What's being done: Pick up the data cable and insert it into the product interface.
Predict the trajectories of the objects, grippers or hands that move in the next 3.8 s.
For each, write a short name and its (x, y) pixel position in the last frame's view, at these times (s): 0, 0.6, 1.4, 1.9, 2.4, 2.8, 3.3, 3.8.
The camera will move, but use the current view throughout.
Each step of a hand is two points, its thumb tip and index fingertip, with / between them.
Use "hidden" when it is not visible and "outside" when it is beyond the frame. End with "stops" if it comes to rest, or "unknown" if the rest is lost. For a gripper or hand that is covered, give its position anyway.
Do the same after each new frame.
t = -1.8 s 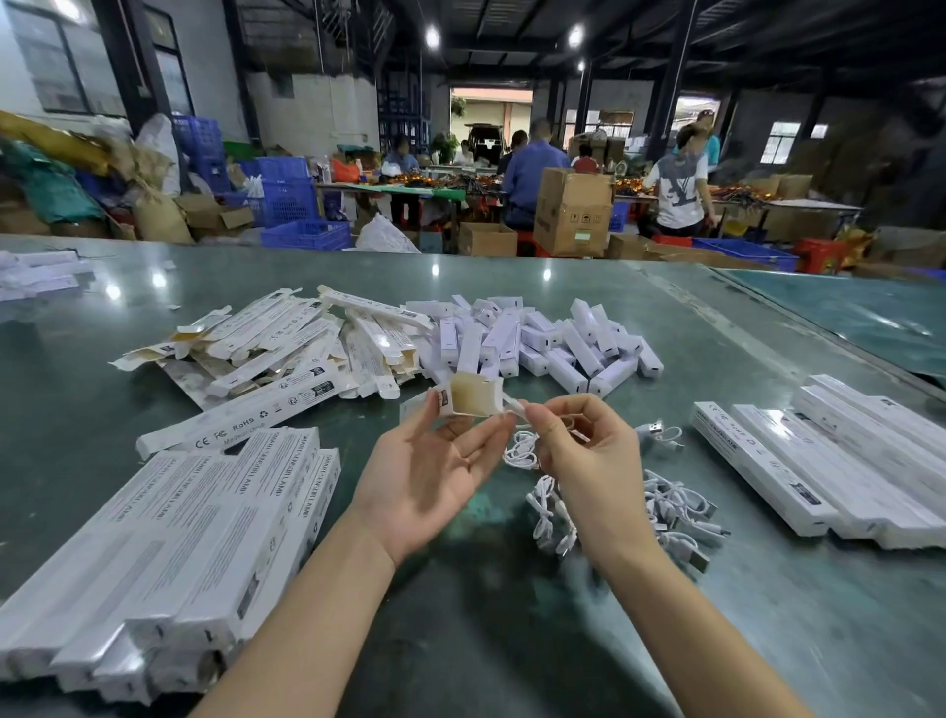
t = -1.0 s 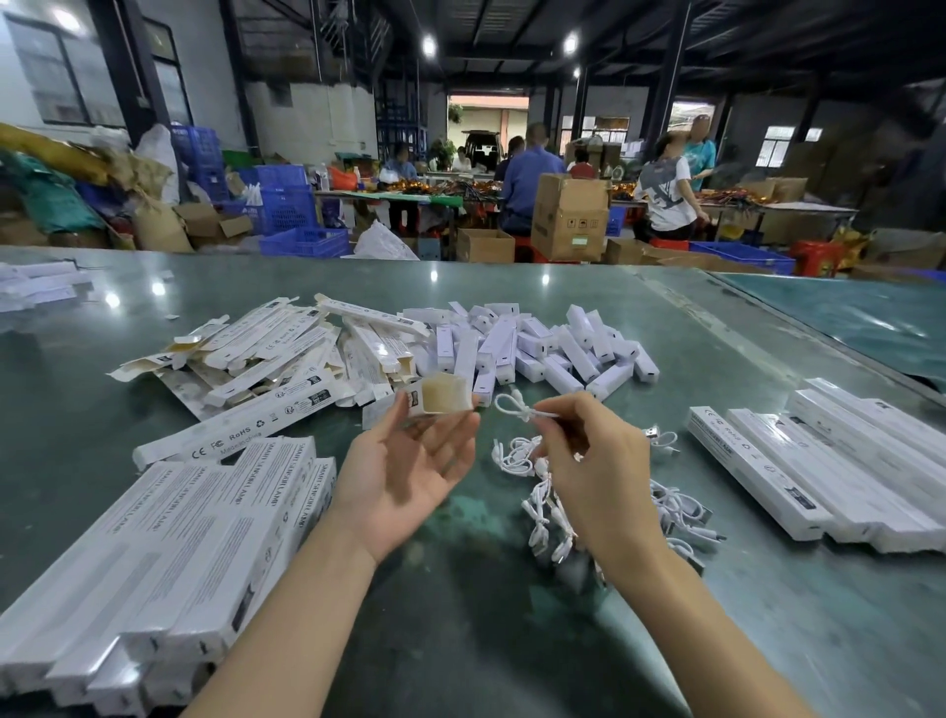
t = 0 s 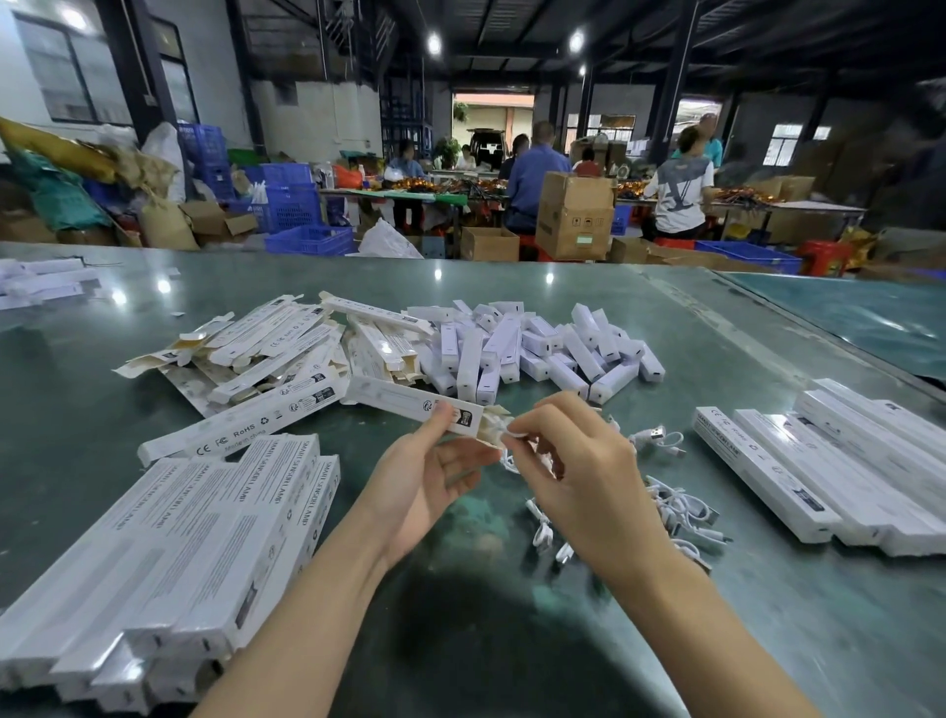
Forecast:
long white packaging box: (417, 404) (448, 413) (444, 415) (431, 416) (444, 412) (436, 407) (438, 410) (447, 411)
left hand: (453, 402)/(494, 427) (482, 416)/(520, 444) (481, 416)/(516, 436) (465, 412)/(508, 430) (472, 412)/(505, 431) (471, 414)/(498, 427) (471, 414)/(498, 428) (477, 420)/(500, 429)
right hand: (514, 431)/(519, 435) (510, 438)/(509, 445) (508, 444)/(519, 432) (502, 446)/(499, 422) (504, 439)/(511, 439) (498, 435)/(506, 414) (504, 444)/(503, 420) (501, 445)/(506, 421)

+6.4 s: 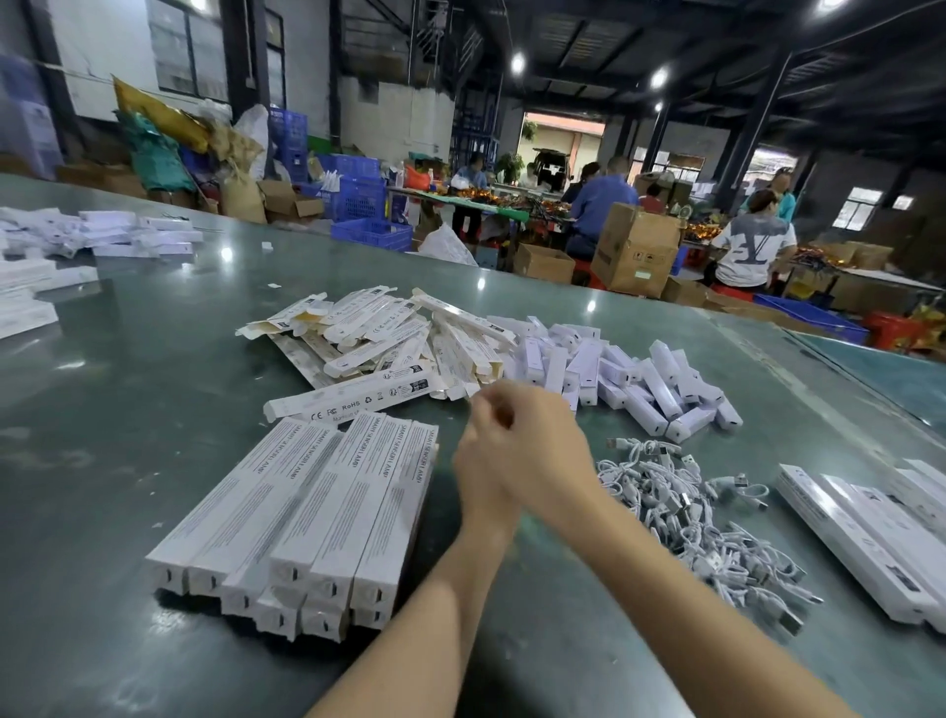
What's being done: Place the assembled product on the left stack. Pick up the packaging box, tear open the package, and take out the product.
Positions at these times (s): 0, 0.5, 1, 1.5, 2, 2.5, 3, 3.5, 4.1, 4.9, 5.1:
long white packaging box: (352, 395) (340, 397) (433, 329) (653, 477) (551, 404) (564, 411) (541, 418) (551, 413) (551, 410) (600, 393) (601, 435)
right hand: (475, 397)/(463, 407) (411, 392)/(391, 349) (492, 339)/(478, 312) (656, 464)/(629, 419) (568, 488)/(571, 422) (589, 467)/(590, 455) (590, 474)/(598, 476) (597, 471)/(605, 472) (599, 464)/(580, 464) (608, 454)/(654, 403) (606, 463)/(660, 383)

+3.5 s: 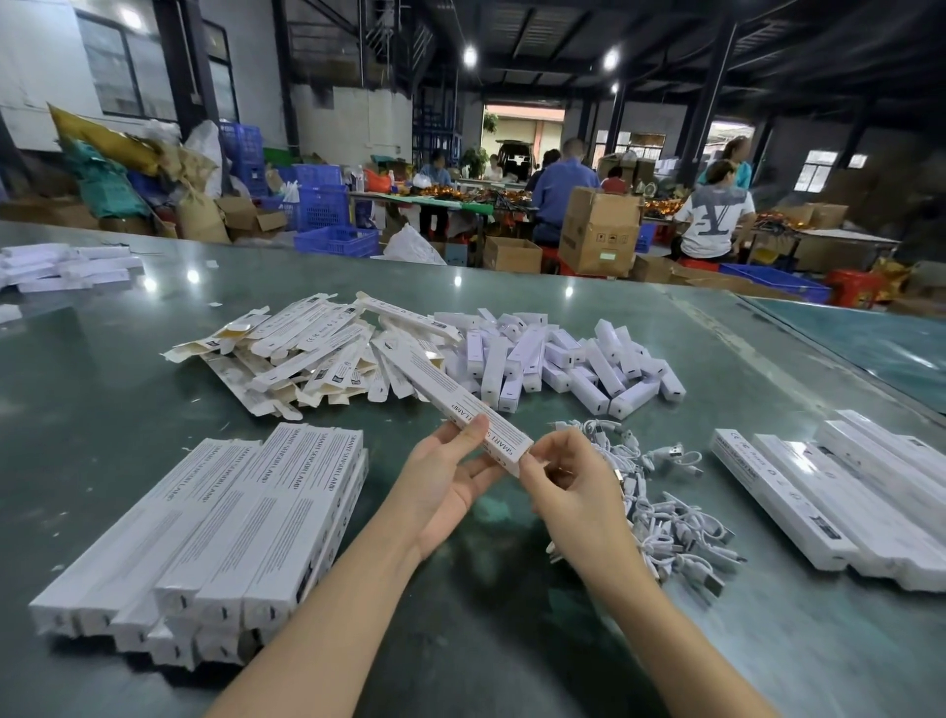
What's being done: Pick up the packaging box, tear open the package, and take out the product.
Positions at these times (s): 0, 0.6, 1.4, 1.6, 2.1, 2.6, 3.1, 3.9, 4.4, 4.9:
long white packaging box: (460, 404) (458, 401) (505, 379) (507, 421) (487, 401) (410, 394) (406, 395) (442, 402) (454, 407) (430, 402)
white stick-shaped product: hidden hidden hidden hidden hidden hidden (481, 383) (541, 411) (550, 407) (555, 400)
left hand: (489, 419)/(499, 411) (482, 417)/(494, 414) (472, 415)/(473, 375) (452, 438)/(475, 382) (507, 396)/(528, 437) (430, 393)/(442, 423) (428, 392)/(435, 415) (448, 394)/(456, 417) (462, 395)/(475, 421) (453, 397)/(462, 417)
right hand: (520, 457)/(527, 457) (518, 450)/(504, 451) (526, 439)/(574, 383) (522, 448)/(567, 363) (514, 466)/(538, 432) (552, 345)/(534, 332) (474, 389)/(483, 380) (515, 443)/(543, 414) (510, 445)/(556, 407) (543, 419)/(563, 403)

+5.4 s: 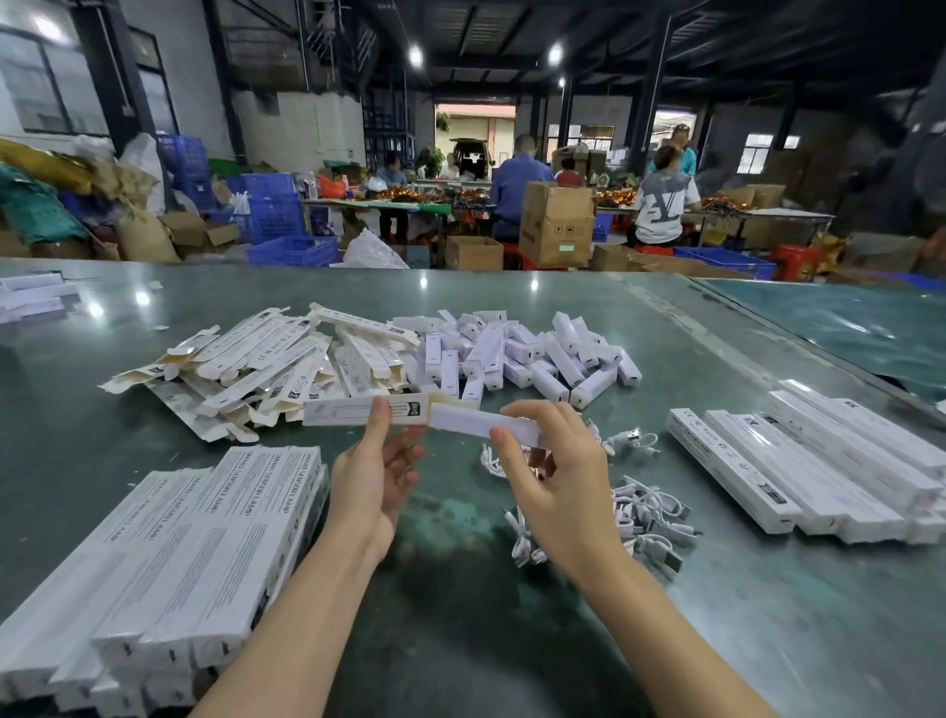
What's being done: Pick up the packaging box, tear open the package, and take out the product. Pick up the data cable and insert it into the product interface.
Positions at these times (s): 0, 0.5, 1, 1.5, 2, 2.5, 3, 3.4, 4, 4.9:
long white packaging box: (367, 410) (389, 412) (416, 415) (403, 413) (403, 415) (404, 400) (403, 409) (420, 417) (378, 420) (393, 414)
coiled white data cable: hidden hidden hidden hidden (562, 467) (522, 420) (463, 448) (502, 444) (529, 409) (494, 448)
left hand: (392, 400)/(414, 415) (416, 404)/(434, 416) (440, 410)/(460, 424) (430, 408)/(451, 422) (427, 408)/(450, 424) (392, 397)/(437, 402) (399, 396)/(441, 410) (437, 407)/(468, 414) (403, 409)/(425, 422) (421, 409)/(435, 414)
right hand: (496, 427)/(500, 418) (488, 435)/(528, 405) (468, 446)/(457, 445) (543, 393)/(537, 399) (554, 447)/(561, 455) (521, 408)/(524, 421) (466, 451)/(458, 462) (512, 438)/(511, 449) (539, 421)/(539, 406) (498, 458)/(504, 464)

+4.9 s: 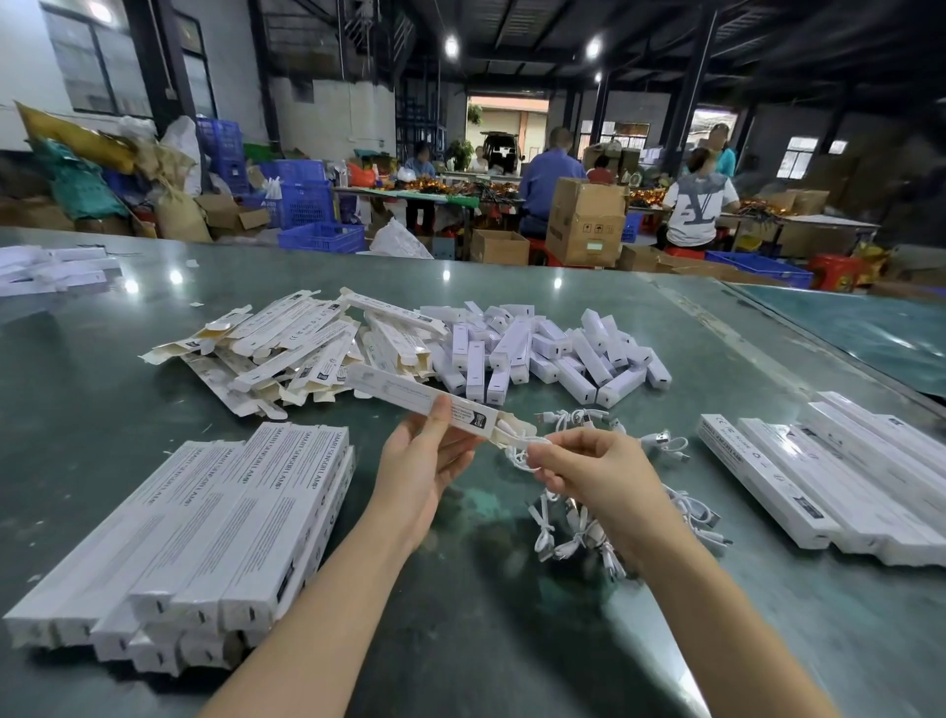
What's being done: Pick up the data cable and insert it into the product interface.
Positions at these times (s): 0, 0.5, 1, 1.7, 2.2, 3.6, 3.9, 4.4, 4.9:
long white packaging box: (421, 400) (417, 398) (421, 400) (442, 405) (447, 404) (449, 411) (447, 412) (446, 407) (456, 404)
left hand: (450, 396)/(463, 403) (442, 395)/(456, 402) (449, 397)/(467, 401) (471, 403)/(491, 409) (482, 405)/(489, 398) (478, 406)/(495, 403) stops
right hand: (525, 450)/(531, 457) (516, 467)/(517, 468) (523, 447)/(528, 463) (531, 427)/(527, 438) (533, 429)/(524, 428) (529, 427)/(529, 420) (531, 438)/(529, 431) (524, 432)/(523, 412) (529, 443)/(527, 423)

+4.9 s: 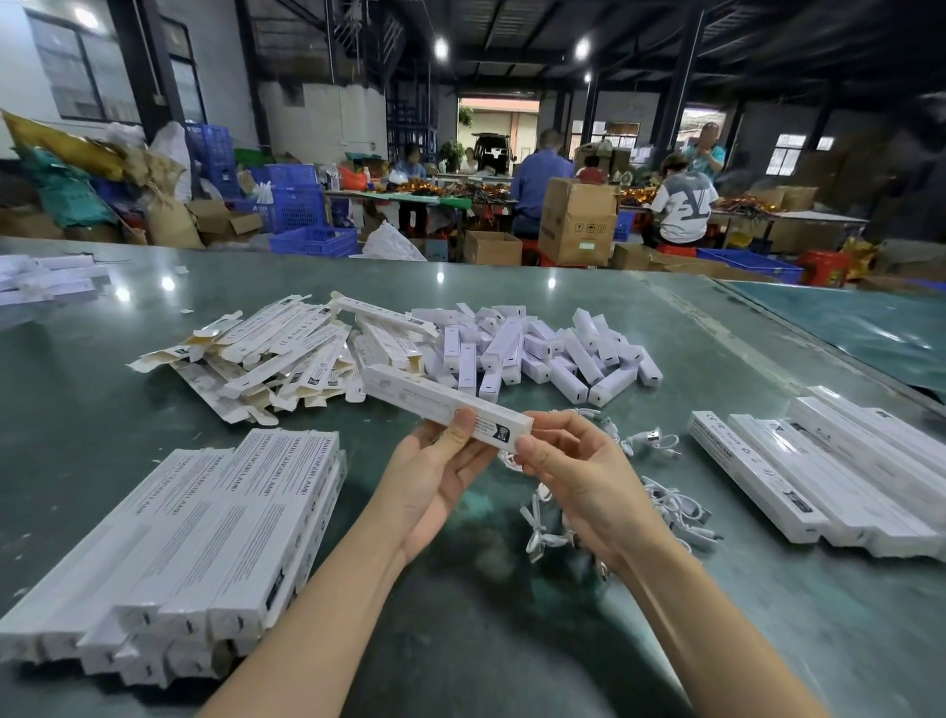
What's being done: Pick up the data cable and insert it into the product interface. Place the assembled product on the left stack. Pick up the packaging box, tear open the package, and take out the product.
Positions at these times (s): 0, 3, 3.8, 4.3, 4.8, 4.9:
long white packaging box: (446, 407) (269, 525) stops
long white packaging box: (383, 342) (325, 336) (501, 368) (497, 370) (445, 397) (434, 398)
left hand: (468, 414)/(479, 403) (400, 430)/(399, 415) (499, 422)/(495, 388) (499, 433)/(452, 346) (463, 398)/(484, 409) (447, 398)/(467, 398)
right hand: (518, 444)/(517, 424) (381, 366)/(393, 389) (543, 420)/(576, 319) (555, 427)/(553, 387) (490, 454)/(483, 387) (488, 432)/(499, 384)

